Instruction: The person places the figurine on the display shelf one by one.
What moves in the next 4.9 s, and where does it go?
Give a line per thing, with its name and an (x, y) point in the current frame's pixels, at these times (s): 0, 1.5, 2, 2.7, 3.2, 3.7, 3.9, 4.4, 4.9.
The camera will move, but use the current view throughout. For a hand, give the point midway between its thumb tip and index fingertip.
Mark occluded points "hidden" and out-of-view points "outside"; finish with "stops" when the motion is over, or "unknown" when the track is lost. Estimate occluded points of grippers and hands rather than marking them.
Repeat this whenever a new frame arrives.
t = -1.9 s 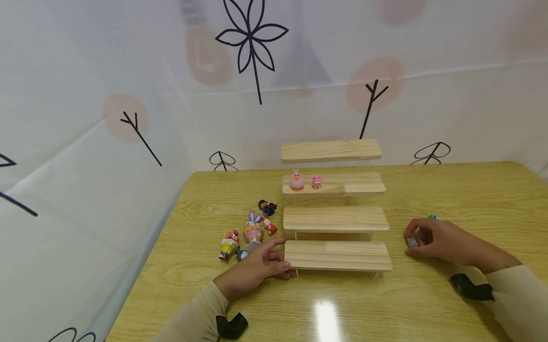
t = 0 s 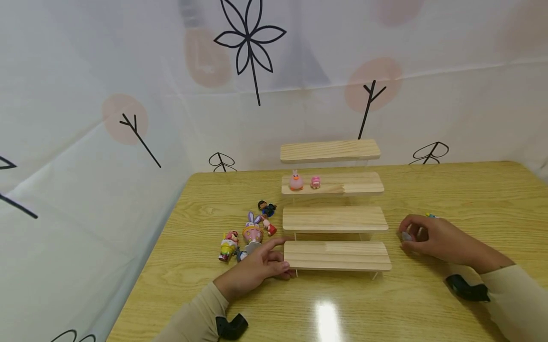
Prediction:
small gray animal figurine: (408, 237) (405, 218) (404, 214) (401, 210) (392, 199) (371, 192) (364, 189) (351, 182) (338, 178)
right hand: (410, 239) (408, 221) (409, 216) (405, 212) (398, 201) (377, 196) (371, 192) (356, 184) (344, 181)

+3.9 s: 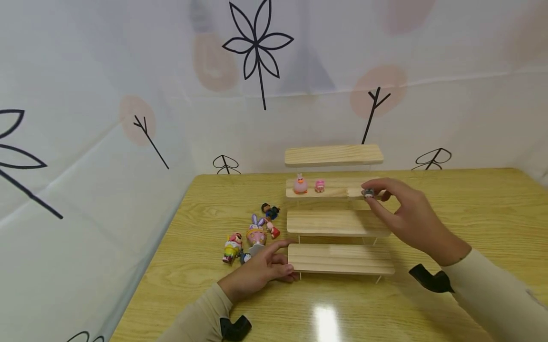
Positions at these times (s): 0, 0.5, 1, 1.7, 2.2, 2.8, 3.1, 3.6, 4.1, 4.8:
small gray animal figurine: (368, 193) (355, 186) (343, 182) stops
right hand: (375, 197) (360, 188) (348, 184) (345, 183) (344, 184) (345, 183) (359, 182) (394, 189) (415, 203) (442, 204)

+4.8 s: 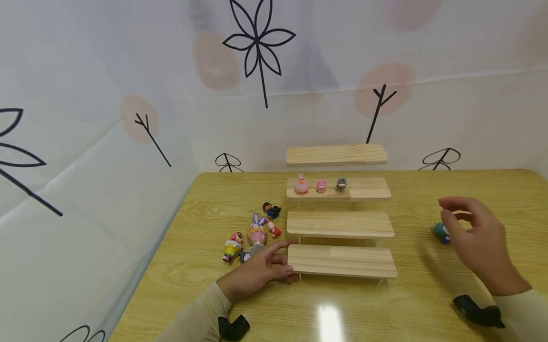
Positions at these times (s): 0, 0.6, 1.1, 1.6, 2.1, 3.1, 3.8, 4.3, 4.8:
blue cat figurine with teal hat: (442, 232) (442, 232) (442, 232) (433, 232) (428, 236) (415, 239) (414, 230) (412, 224) (411, 216)
right hand: (449, 207) (458, 215) (450, 223) (441, 227) (436, 231) (419, 235) (419, 227) (417, 223) (415, 216)

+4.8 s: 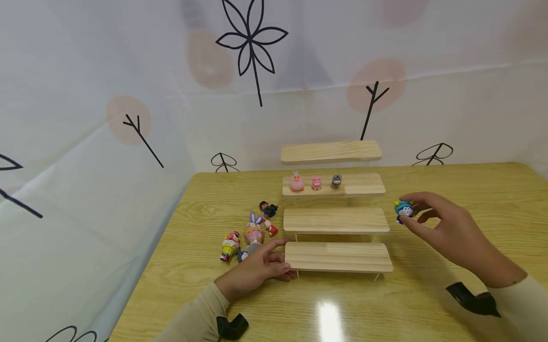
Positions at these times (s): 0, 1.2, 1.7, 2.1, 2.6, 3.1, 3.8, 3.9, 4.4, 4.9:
blue cat figurine with teal hat: (405, 211) (377, 186) (366, 181) (363, 178) stops
right hand: (409, 211) (383, 185) (373, 180) (368, 178) (366, 177) (403, 193) (394, 232) (395, 239) (399, 259) (400, 256)

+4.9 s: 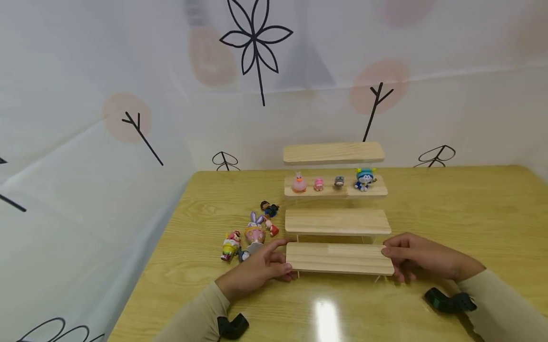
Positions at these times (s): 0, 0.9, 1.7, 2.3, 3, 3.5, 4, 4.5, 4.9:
black-haired toy person in blue and black: (270, 208) (270, 208) (270, 208) (269, 210) (271, 208) (269, 205) (263, 198) (258, 192) (267, 191)
left hand: (300, 253) (272, 205) (276, 201) (276, 206) (278, 207) (277, 204) (272, 198) (268, 190) (276, 190)

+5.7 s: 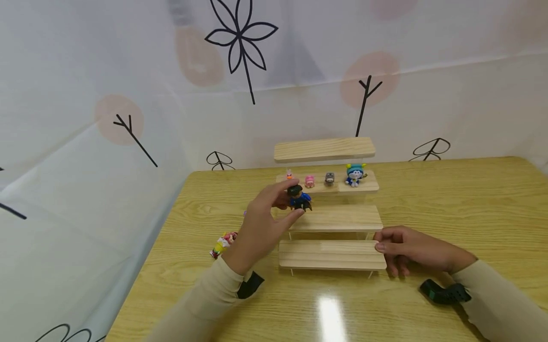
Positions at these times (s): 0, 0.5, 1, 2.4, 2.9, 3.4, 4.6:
black-haired toy person in blue and black: (299, 199) (328, 201) (353, 210) (361, 212) stops
left hand: (309, 196) (341, 199) (367, 208) (375, 209) (373, 211) (332, 217) (269, 212)

